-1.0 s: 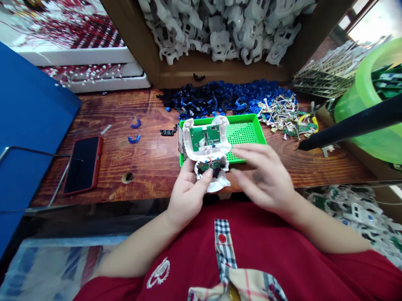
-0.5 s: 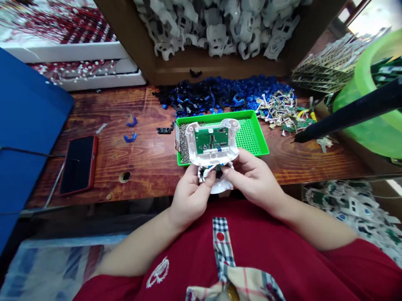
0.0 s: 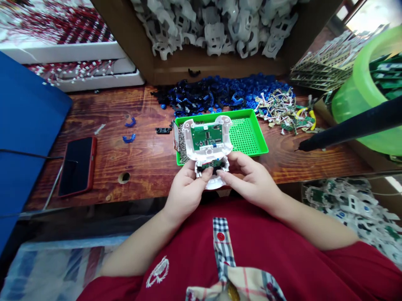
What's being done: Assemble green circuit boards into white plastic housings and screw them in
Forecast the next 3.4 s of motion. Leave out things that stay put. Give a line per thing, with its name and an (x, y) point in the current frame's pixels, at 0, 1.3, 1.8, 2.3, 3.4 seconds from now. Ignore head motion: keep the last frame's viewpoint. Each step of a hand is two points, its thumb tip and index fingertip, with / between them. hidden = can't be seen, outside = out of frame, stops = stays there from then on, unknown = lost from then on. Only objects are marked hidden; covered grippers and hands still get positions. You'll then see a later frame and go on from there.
white plastic housing with green circuit boards: (209, 151) (214, 165) (184, 166) (187, 157) (194, 158)
dark electric screwdriver: (358, 125) (358, 125) (358, 125) (323, 116) (234, 56)
left hand: (214, 170)/(212, 153) (217, 187)/(218, 169) (199, 178)/(201, 170) (203, 166)/(202, 159) (209, 167)/(208, 160)

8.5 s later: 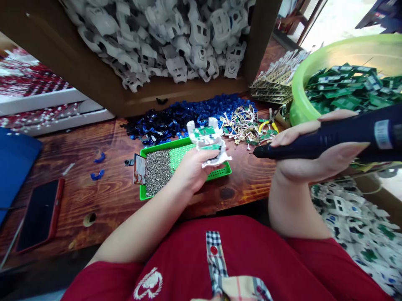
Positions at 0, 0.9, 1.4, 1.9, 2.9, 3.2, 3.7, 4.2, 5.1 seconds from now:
white plastic housing with green circuit boards: (208, 142) (167, 178) (167, 177) (168, 179) (171, 181) (162, 180) stops
dark electric screwdriver: hidden (221, 87) (219, 91) (173, 127) (164, 129) (186, 99) (179, 99) (186, 124) (126, 168)
left hand: (221, 152)/(223, 145) (180, 186)/(182, 175) (180, 186)/(180, 176) (179, 189)/(180, 178) (181, 193)/(181, 177) (174, 190)/(176, 177) (172, 191)/(174, 177) (174, 190)/(174, 179) (175, 193)/(175, 174)

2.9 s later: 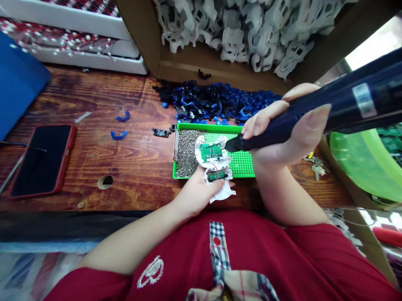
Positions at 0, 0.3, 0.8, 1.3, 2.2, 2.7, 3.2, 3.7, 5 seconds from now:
white plastic housing with green circuit boards: (214, 166) (209, 162) (208, 163) (208, 161) (207, 162) (194, 160) (194, 161) (196, 160) (197, 161)
dark electric screwdriver: (323, 110) (328, 82) (299, 79) (318, 112) (289, 145) (310, 118) (290, 87) (302, 115) (286, 154)
left hand: (231, 181)/(222, 164) (228, 177)/(222, 163) (225, 177)/(221, 162) (224, 176)/(222, 164) (225, 180)/(223, 160) (216, 174)/(208, 158) (214, 175)/(207, 160) (213, 177)/(207, 158) (215, 179)/(207, 157)
right hand: (320, 107)/(292, 102) (289, 93)/(278, 96) (259, 104)/(259, 105) (339, 91)/(309, 95) (306, 132)/(277, 129) (322, 111)/(294, 110) (253, 108)/(249, 107) (321, 98)/(290, 101) unknown

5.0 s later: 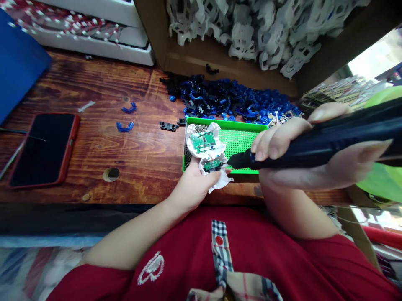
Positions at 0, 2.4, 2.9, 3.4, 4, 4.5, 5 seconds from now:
white plastic housing with green circuit boards: (209, 155) (223, 183) (222, 188) (207, 176) (203, 171) (204, 171) (209, 173)
dark electric screwdriver: (323, 142) hidden hidden (318, 75) (303, 80) (326, 89) hidden
left hand: (228, 172)/(218, 151) (231, 198)/(225, 172) (230, 202)/(226, 173) (221, 197)/(212, 170) (216, 190)/(206, 161) (217, 191)/(208, 166) (225, 192)/(211, 157)

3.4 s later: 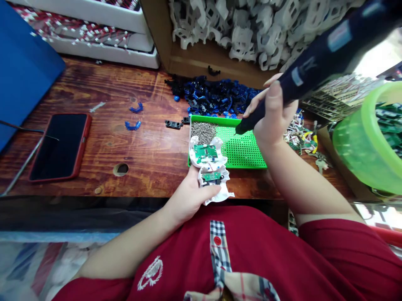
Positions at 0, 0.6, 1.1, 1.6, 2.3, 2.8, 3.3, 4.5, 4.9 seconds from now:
white plastic housing with green circuit boards: (210, 168) (207, 164) (208, 164) (213, 166) (213, 168) (206, 165) (207, 164) (217, 168) (221, 168)
dark electric screwdriver: (311, 69) (299, 74) (319, 81) (325, 156) (325, 168) (328, 109) (305, 71) (339, 184) (355, 204)
left hand: (225, 187)/(215, 164) (220, 182)/(210, 156) (221, 182)/(212, 160) (228, 182)/(214, 151) (229, 187)/(213, 154) (223, 180)/(209, 156) (223, 181)/(207, 156) (237, 187)/(217, 155) (243, 186)/(220, 153)
right hand: (275, 87)/(268, 89) (266, 92)/(260, 92) (291, 82)/(283, 86) unknown

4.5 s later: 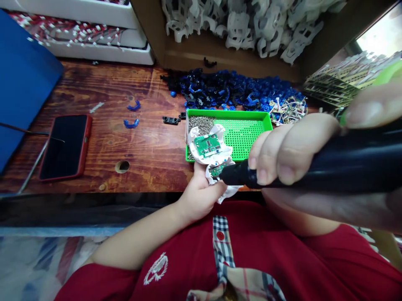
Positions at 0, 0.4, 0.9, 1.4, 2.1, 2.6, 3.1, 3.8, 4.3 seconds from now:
white plastic housing with green circuit boards: (213, 161) (218, 161) (231, 169) (253, 184) (254, 186) (257, 183) (259, 183) (262, 186) (296, 218)
dark electric screwdriver: (327, 165) (343, 185) outside outside stops
left hand: (233, 179)/(214, 149) (239, 178)/(217, 146) (247, 191)/(236, 167) (264, 207)/(257, 181) (260, 206)/(258, 180) (255, 205)/(259, 184) (254, 208)/(259, 193) (249, 202)/(263, 182) (269, 225)/(291, 194)

